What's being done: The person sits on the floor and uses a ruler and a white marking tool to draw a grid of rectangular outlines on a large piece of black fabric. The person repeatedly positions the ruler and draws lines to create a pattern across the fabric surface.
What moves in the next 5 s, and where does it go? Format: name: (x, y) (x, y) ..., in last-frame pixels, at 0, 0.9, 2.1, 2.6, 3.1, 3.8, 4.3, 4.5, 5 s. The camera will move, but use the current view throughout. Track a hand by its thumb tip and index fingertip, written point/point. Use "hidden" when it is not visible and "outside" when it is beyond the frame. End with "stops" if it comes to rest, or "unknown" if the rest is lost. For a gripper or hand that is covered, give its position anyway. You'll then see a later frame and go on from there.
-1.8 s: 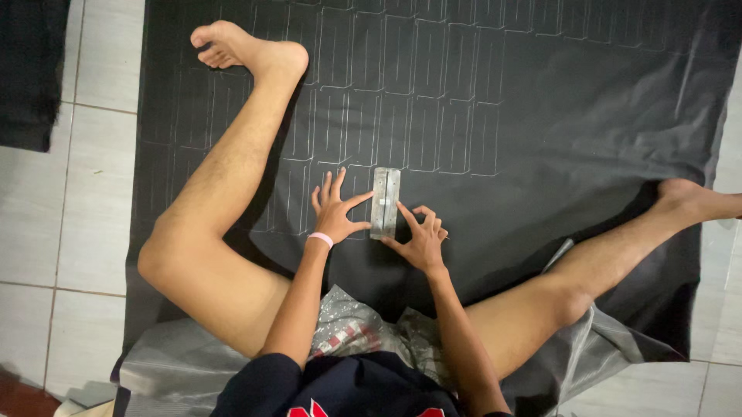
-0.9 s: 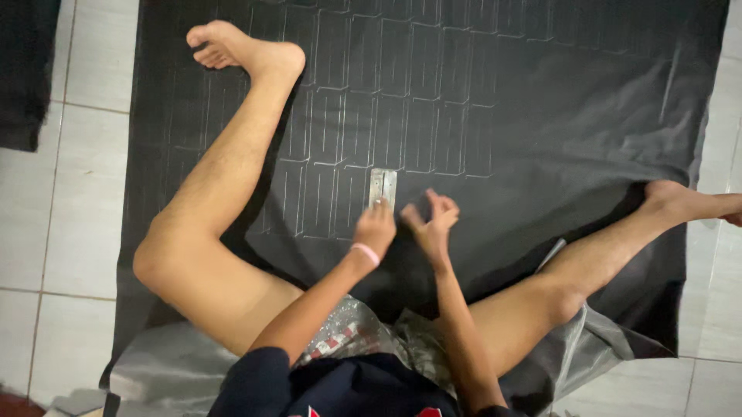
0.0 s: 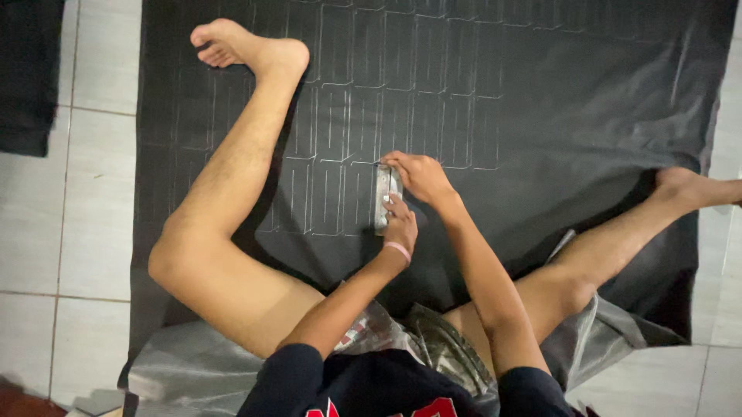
slotted metal ruler template: (387, 200) (391, 198) (417, 200) stops
thin white marking tool: (383, 162) (423, 224) hidden hidden hidden (408, 211) (439, 178) (431, 243) (446, 219)
left hand: (405, 217)/(397, 202) (381, 228)/(388, 183) (396, 214)/(403, 196) (396, 214)/(403, 199) (403, 218)/(403, 198) (408, 225)/(423, 205) (414, 220)/(419, 206) (401, 225)/(415, 205) (405, 228)/(412, 191)
right hand: (399, 165)/(389, 157) (433, 229)/(423, 224) (418, 235)/(432, 203) (418, 236)/(430, 203) (421, 236)/(432, 205) (420, 214)/(411, 210) (446, 187)/(440, 178) (444, 249)/(433, 239) (455, 226)/(450, 221)

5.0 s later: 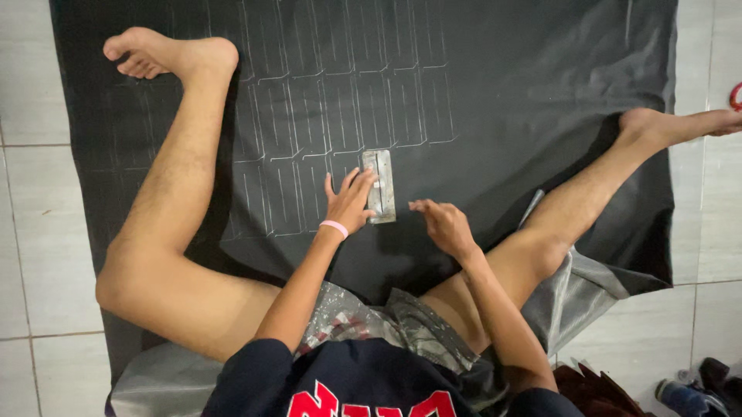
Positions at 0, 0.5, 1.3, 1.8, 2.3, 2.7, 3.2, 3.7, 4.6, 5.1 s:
slotted metal ruler template: (379, 186) (380, 187) (393, 188) (392, 188) (392, 188) (399, 191) (397, 185) (398, 185) (397, 187) (399, 192)
thin white marking tool: (410, 205) (397, 213) hidden hidden hidden (457, 171) (386, 206) (415, 155) (416, 174) (433, 183)
left hand: (373, 217)/(374, 179) (374, 220)/(368, 172) (380, 214)/(377, 182) (382, 216)/(380, 183) (386, 218)/(381, 185) (405, 210)/(407, 188) (396, 218)/(405, 199) (413, 204)/(409, 194) (389, 218)/(387, 171) (392, 223)/(388, 172)
right hand: (420, 210)/(414, 206) (414, 223)/(401, 215) (401, 222)/(408, 184) (402, 224)/(407, 184) (401, 224)/(406, 185) (446, 174)/(449, 165) (397, 205)/(393, 201) (425, 165)/(416, 158) (425, 184)/(417, 178) (443, 191)/(437, 184)

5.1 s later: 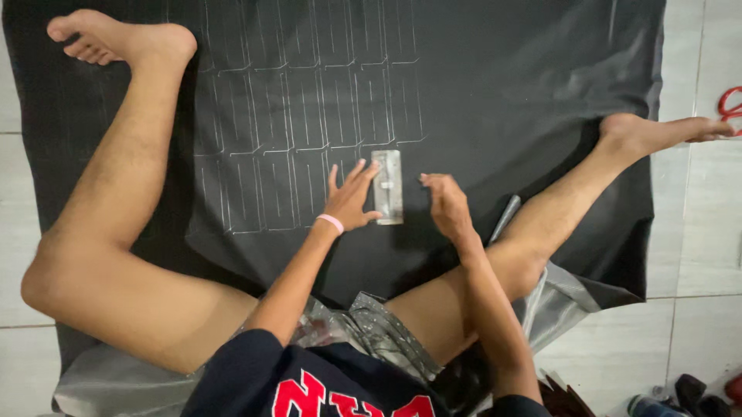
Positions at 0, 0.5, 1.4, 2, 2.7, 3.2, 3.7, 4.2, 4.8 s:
slotted metal ruler template: (387, 186) (403, 180) (399, 178) (400, 176) (404, 179) (398, 170) (402, 166) (423, 124) (430, 104)
thin white marking tool: (422, 177) hidden hidden (396, 183) (410, 131) (413, 210) (418, 145) (457, 171) (456, 189)
left hand: (380, 218)/(376, 166) (387, 202)/(380, 169) (391, 210)/(387, 173) (397, 212)/(410, 191) (419, 206)/(421, 189) (393, 199)/(402, 184) (394, 197)/(391, 155) (413, 144)/(401, 107) outside
right hand: (432, 186)/(426, 179) (407, 210)/(419, 169) (404, 208)/(414, 166) (410, 195)/(402, 184) (422, 136)/(413, 131) (427, 217)/(416, 209) (432, 153)/(423, 147) (469, 182)/(461, 175) (456, 197)/(460, 186)

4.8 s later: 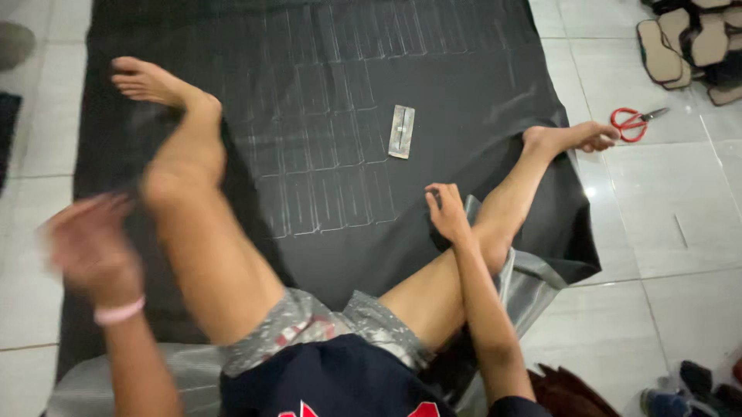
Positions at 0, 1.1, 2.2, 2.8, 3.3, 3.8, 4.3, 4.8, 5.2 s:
slotted metal ruler template: (401, 132) (364, 175) (358, 138) (356, 139) (355, 138) (360, 156) (362, 159) (353, 143) (349, 135)
thin white marking tool: (428, 189) hidden hidden hidden hidden (365, 121) (352, 160) (365, 108) (366, 164)
left hand: (103, 220)/(101, 214) (315, 236)/(314, 239) (348, 161)/(342, 140) (351, 166)/(346, 144) (353, 165)/(346, 142) (361, 182)/(369, 168) (366, 187)/(379, 175) (356, 164)/(357, 149) (348, 165)/(354, 146)
right hand: (429, 195)/(430, 187) (370, 203)/(382, 170) (367, 169)/(372, 143) (367, 172)/(371, 146) (366, 172)/(369, 147) (369, 133)/(366, 121) (363, 160)/(358, 163) (376, 112)/(366, 106) (378, 171)/(369, 167)

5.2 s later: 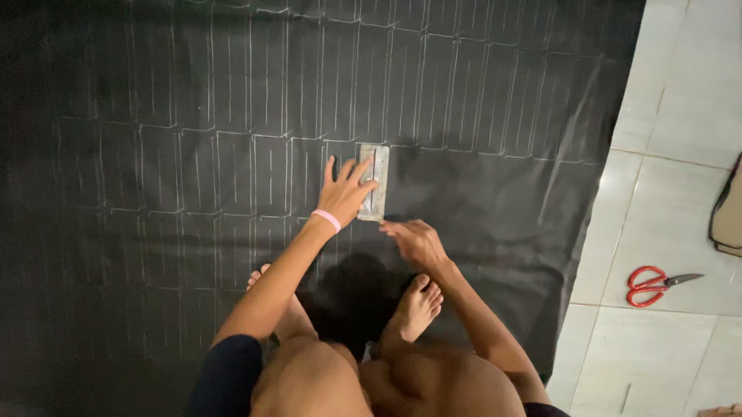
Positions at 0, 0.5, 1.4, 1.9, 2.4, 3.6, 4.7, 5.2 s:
slotted metal ruler template: (372, 182) (376, 188) (408, 192) (403, 189) stops
thin white marking tool: (381, 225) (395, 179) hidden hidden hidden (386, 215) (403, 229) (417, 169)
left hand: (360, 209)/(373, 189) (363, 212)/(367, 164) (326, 177)/(342, 154) (375, 196)/(380, 174) (387, 218)/(391, 185) (399, 214)/(404, 194) (391, 206)/(403, 185) (390, 213)/(397, 164)
right hand: (393, 237)/(384, 233) (405, 191)/(394, 179) (407, 228)/(423, 192) (403, 224)/(419, 189) (400, 223)/(416, 188) (394, 218)/(391, 218) (415, 234)/(406, 229) (429, 187)/(419, 176)

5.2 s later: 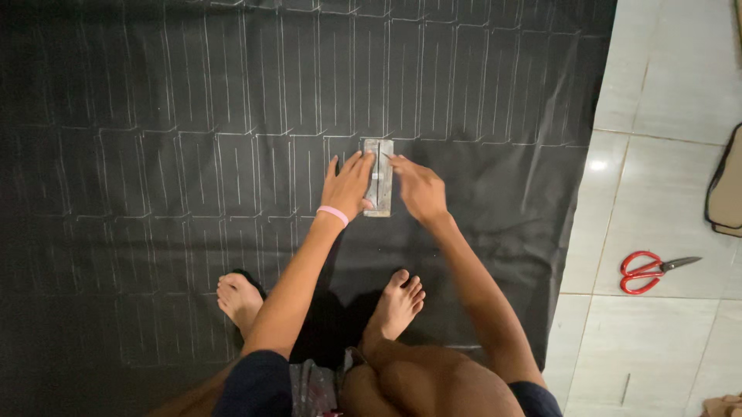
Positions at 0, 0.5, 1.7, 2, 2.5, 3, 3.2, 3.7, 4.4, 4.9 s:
slotted metal ruler template: (378, 177) (358, 178) (406, 181) (406, 181) (407, 181) (405, 182) (405, 179) (403, 183) (403, 181) (407, 177)
thin white marking tool: (390, 159) (422, 202) hidden hidden hidden (462, 160) (395, 203) (398, 172) (422, 229) (433, 191)
left hand: (367, 206)/(370, 155) (360, 179)/(349, 167) (388, 209)/(387, 170) (390, 210)/(393, 171) (391, 210)/(394, 171) (405, 209)/(415, 186) (399, 212)/(411, 191) (395, 214)/(413, 191) (395, 202)/(405, 183) (397, 213)/(400, 163)
right hand: (403, 177)/(392, 166) (436, 209)/(430, 207) (411, 216)/(423, 181) (409, 218)/(422, 182) (409, 217)/(422, 180) (453, 167)/(456, 157) (408, 213)/(401, 204) (415, 182)/(404, 175) (436, 238)/(427, 227) (449, 200)/(439, 193)

